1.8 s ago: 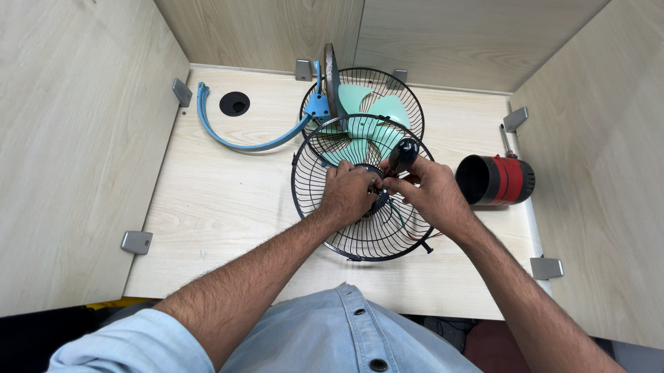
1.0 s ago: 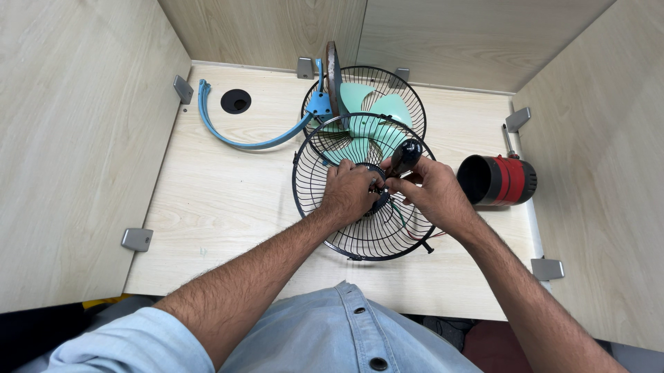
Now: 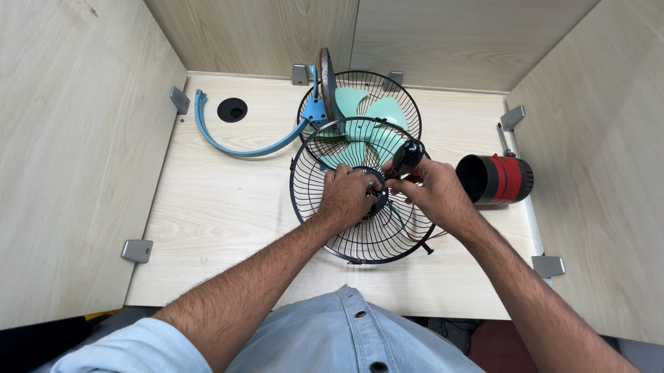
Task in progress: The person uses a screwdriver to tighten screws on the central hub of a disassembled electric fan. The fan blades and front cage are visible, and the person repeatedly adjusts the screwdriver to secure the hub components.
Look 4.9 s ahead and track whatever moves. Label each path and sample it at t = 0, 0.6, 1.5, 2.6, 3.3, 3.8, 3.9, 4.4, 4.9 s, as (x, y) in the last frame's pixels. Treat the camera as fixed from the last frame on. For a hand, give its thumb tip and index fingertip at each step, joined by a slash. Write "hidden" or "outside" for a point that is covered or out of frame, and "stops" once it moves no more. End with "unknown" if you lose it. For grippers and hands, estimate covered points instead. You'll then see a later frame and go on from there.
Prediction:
black-handled screwdriver: (403, 162) (416, 153) (407, 154) (405, 164) (396, 166) (405, 169) (408, 173) (412, 167) (408, 164)
left hand: (376, 202)/(375, 191) (376, 201)/(374, 191) (372, 201)/(365, 166) (371, 203)/(370, 167) stops
right hand: (393, 186)/(390, 171) (394, 176)/(411, 168) (397, 177)/(404, 164) (398, 187)/(395, 170) (387, 190)/(388, 174) (397, 191)/(389, 177) (398, 193)/(390, 177) (392, 189)/(403, 180) (398, 185)/(393, 171)

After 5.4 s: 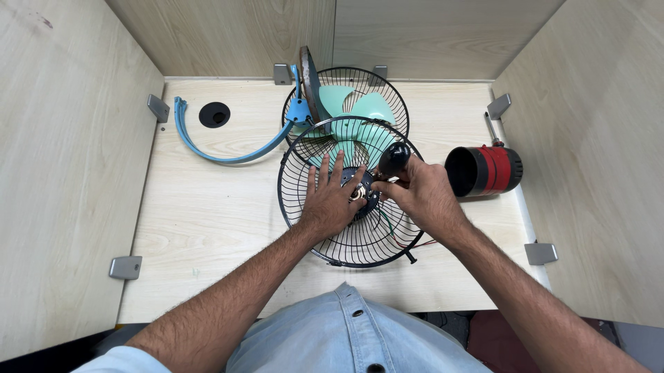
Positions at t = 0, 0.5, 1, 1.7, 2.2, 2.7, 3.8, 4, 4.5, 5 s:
black-handled screwdriver: (390, 165) (414, 125) (362, 149) (357, 157) (351, 154) (348, 153) (344, 154) (352, 165) (348, 160) (355, 158)
left hand: (365, 202)/(363, 167) (339, 188)/(324, 135) (331, 199)/(325, 188) (333, 201)/(326, 188) (343, 209)/(326, 186) (346, 214)/(326, 187) stops
right hand: (381, 188)/(389, 173) (394, 148)/(403, 136) (348, 170)/(350, 158) (343, 177)/(343, 164) (341, 178)/(345, 164) (337, 179)/(334, 163) (338, 175)/(345, 162) (334, 180)/(351, 171) (332, 185)/(337, 172) (340, 183)/(334, 170)

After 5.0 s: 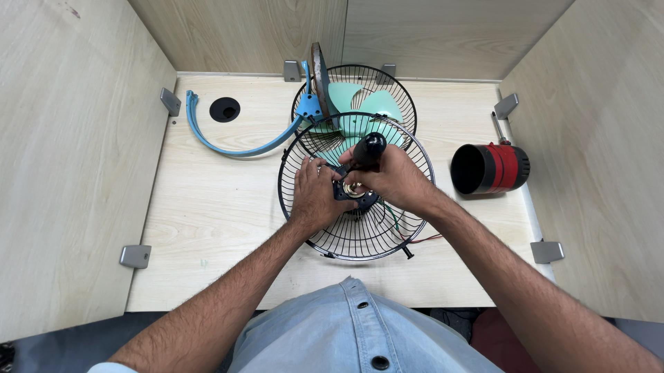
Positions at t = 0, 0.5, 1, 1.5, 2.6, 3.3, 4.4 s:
black-handled screwdriver: (366, 153) (360, 150) (360, 154) (361, 157) (349, 158) (348, 168) (347, 152)
right hand: (351, 178)/(345, 165) (342, 171)/(352, 165) (349, 176)/(352, 161) (352, 179)/(346, 165) (337, 176)/(348, 168) (341, 181)/(348, 175) (342, 174)/(337, 159)

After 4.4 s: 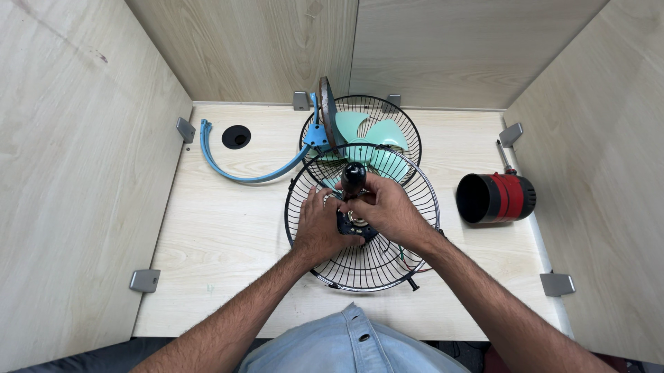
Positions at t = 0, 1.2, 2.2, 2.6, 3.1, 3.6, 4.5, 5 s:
black-handled screwdriver: (352, 182) (359, 184) (356, 182) (356, 183) (353, 181) (357, 179) (362, 175) (368, 179)

